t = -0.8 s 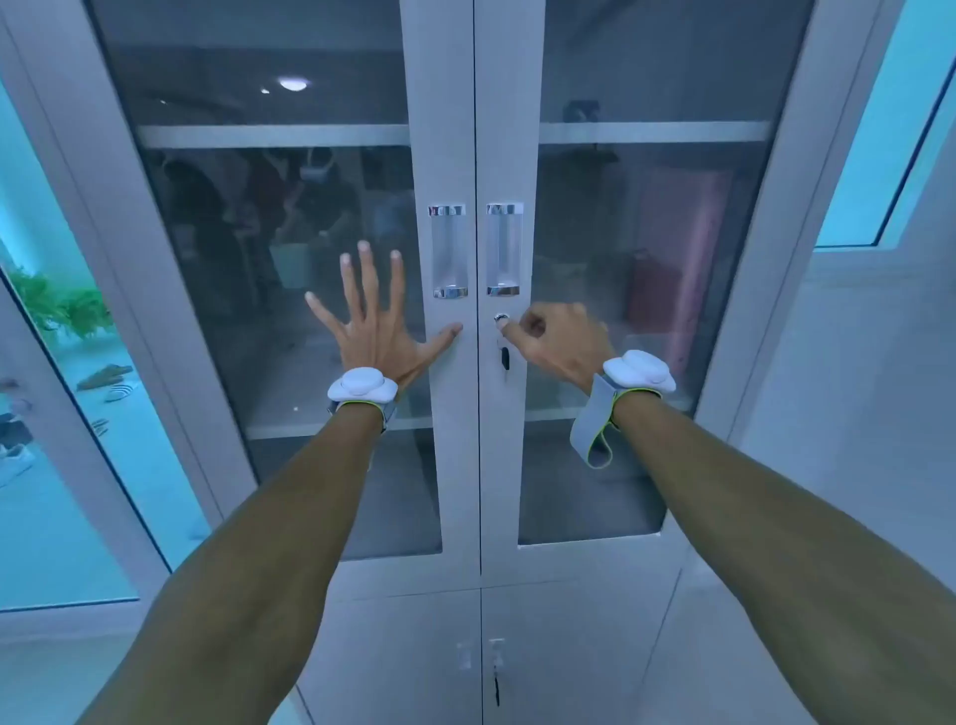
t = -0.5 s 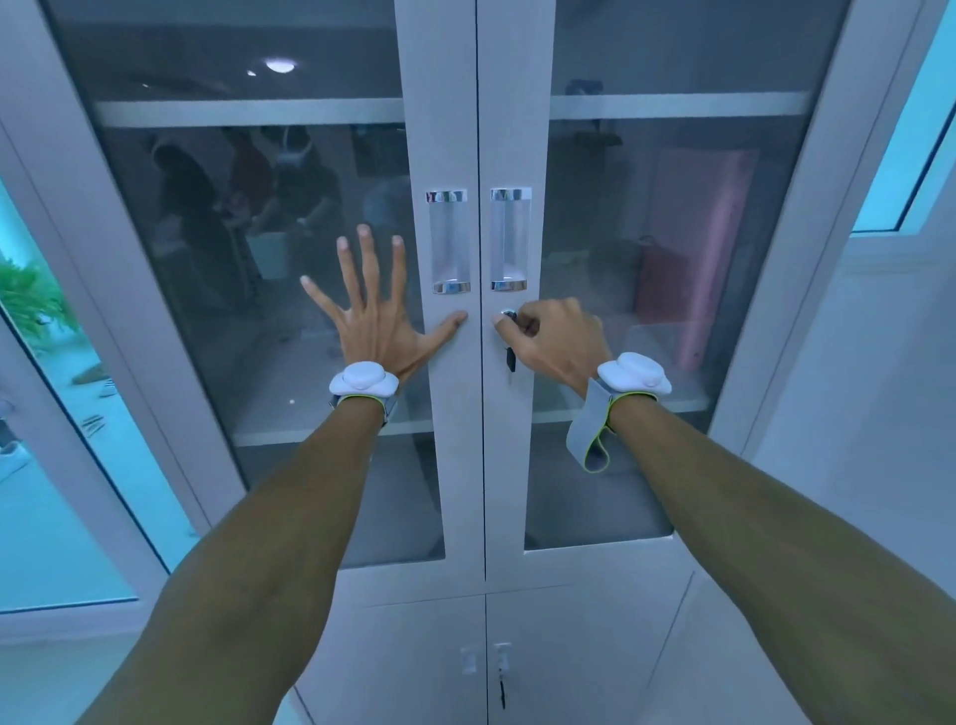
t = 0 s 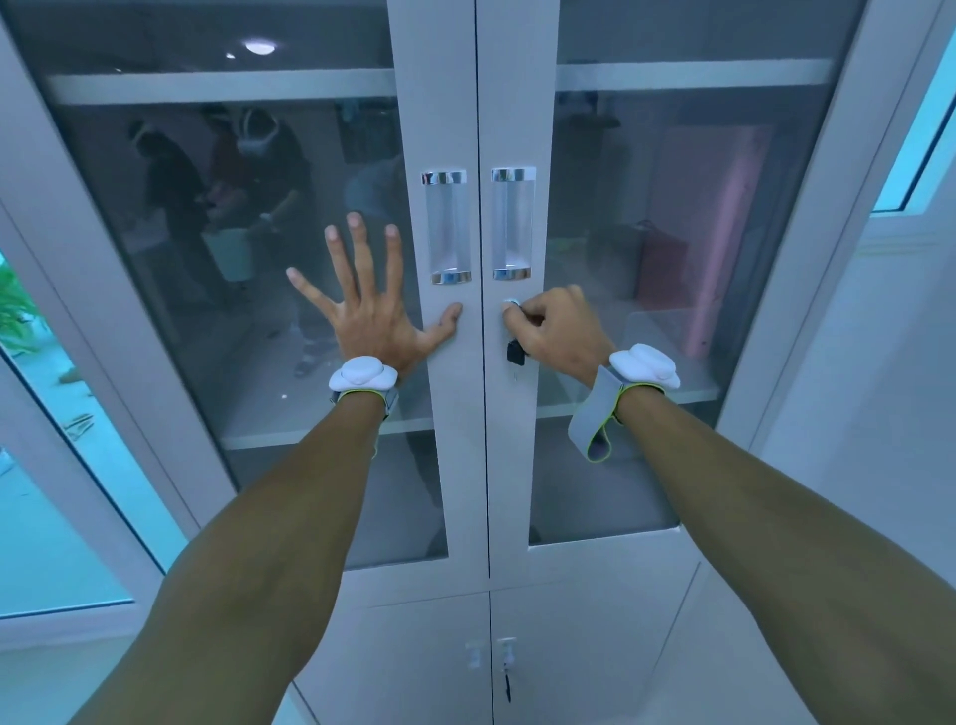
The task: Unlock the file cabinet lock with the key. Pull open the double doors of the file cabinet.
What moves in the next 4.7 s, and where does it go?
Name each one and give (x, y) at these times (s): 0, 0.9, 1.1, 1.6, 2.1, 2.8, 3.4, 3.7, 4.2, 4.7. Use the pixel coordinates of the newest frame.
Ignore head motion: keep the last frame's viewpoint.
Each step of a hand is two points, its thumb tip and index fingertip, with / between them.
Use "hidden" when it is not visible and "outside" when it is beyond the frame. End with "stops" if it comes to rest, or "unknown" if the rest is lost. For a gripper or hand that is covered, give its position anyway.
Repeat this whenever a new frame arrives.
glass-paned cabinet door: (276, 262) (276, 262) (276, 262) (276, 262) (276, 262) (281, 269) (266, 287) (270, 300) (248, 365) (146, 433)
glass-paned cabinet door with lock: (654, 251) (654, 251) (654, 251) (654, 253) (661, 254) (665, 259) (678, 278) (700, 284) (778, 319) (854, 346)
left hand: (455, 295)/(383, 222) (454, 292)/(380, 225) (454, 293)/(383, 225) (453, 294)/(384, 226) (415, 262)/(392, 252) (452, 230)/(450, 253) (452, 244)/(445, 277) (442, 257)/(443, 290) (390, 314)/(410, 324) (266, 373)/(308, 385)
right hand: (511, 304)/(549, 339) (542, 254)/(556, 293) (512, 218)/(514, 217) (504, 212)/(509, 225) (510, 217)/(512, 231) (516, 225)/(513, 238) (539, 243)/(535, 259) (560, 253)/(552, 268) (666, 289)/(645, 309) (829, 331)/(778, 335)

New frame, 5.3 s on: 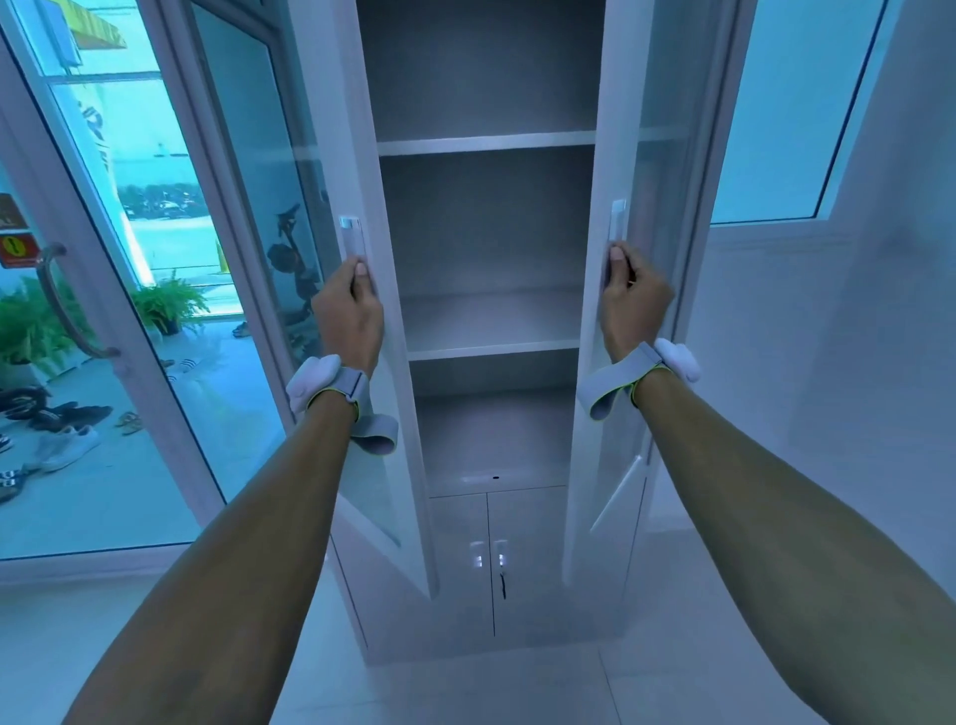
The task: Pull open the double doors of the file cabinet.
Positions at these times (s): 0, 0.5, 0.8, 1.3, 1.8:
glass-paned cabinet door: (311, 284) (303, 291) (291, 299) (253, 305) (247, 310)
glass-paned cabinet door with lock: (639, 274) (669, 277) (694, 280) (731, 283) (732, 282)
left hand: (355, 266)/(370, 275) (331, 274)/(346, 282) (293, 285)/(308, 282) (217, 299)/(235, 297) (204, 303)/(227, 304)
right hand: (623, 252)/(607, 251) (654, 258)/(634, 260) (701, 264)/(683, 260) (761, 270)/(740, 263) (768, 268)/(747, 259)

